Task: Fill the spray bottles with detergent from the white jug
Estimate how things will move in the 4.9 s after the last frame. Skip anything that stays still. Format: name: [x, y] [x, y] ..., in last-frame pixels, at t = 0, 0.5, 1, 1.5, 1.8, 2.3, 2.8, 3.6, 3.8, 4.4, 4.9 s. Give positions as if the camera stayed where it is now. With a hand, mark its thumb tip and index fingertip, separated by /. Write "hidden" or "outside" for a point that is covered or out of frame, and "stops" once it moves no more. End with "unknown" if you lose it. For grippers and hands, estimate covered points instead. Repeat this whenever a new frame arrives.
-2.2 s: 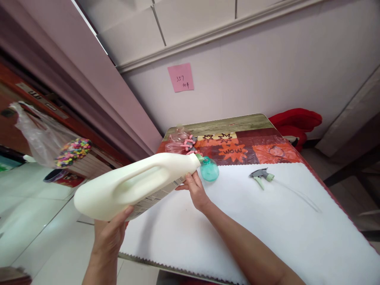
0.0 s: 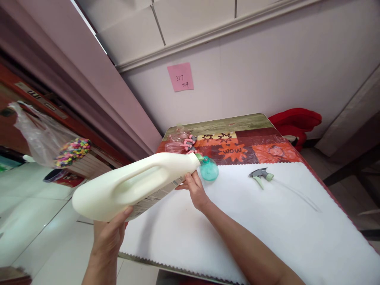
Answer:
white detergent jug: [137, 186] [137, 186] [137, 186] [137, 186] [137, 186] [137, 186] [137, 186] [158, 182] [162, 185] [159, 191] [130, 184]
left hand: [133, 201]/[121, 185] [133, 201]/[121, 184] [134, 201]/[121, 184] [134, 202]/[120, 183] [133, 203]/[119, 184] [133, 203]/[120, 186] [133, 202]/[120, 186] [151, 208]/[145, 193] [160, 210]/[152, 196] [143, 205]/[136, 195] [119, 198]/[112, 206]
right hand: [186, 173]/[184, 165] [186, 173]/[184, 165] [186, 173]/[184, 166] [187, 173]/[184, 165] [186, 173]/[184, 165] [186, 173]/[184, 166] [186, 173]/[184, 165] [174, 183]/[186, 154] [171, 189]/[182, 158] [167, 200]/[169, 171] [196, 165]/[198, 156]

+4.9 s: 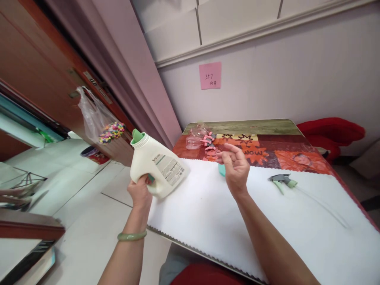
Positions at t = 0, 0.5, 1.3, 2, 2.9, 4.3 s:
white detergent jug: [157, 165] [165, 166] [162, 165] stops
gray and green spray head with tube: [283, 181] [283, 181] [285, 179] [291, 140] [233, 134] [240, 139]
left hand: [149, 173]/[143, 179] [158, 170]/[154, 172] unknown
right hand: [224, 154]/[226, 147] [224, 154]/[222, 151] [290, 181]/[297, 177] [278, 144]/[278, 144] [225, 137]/[225, 133] [230, 138]/[227, 137]

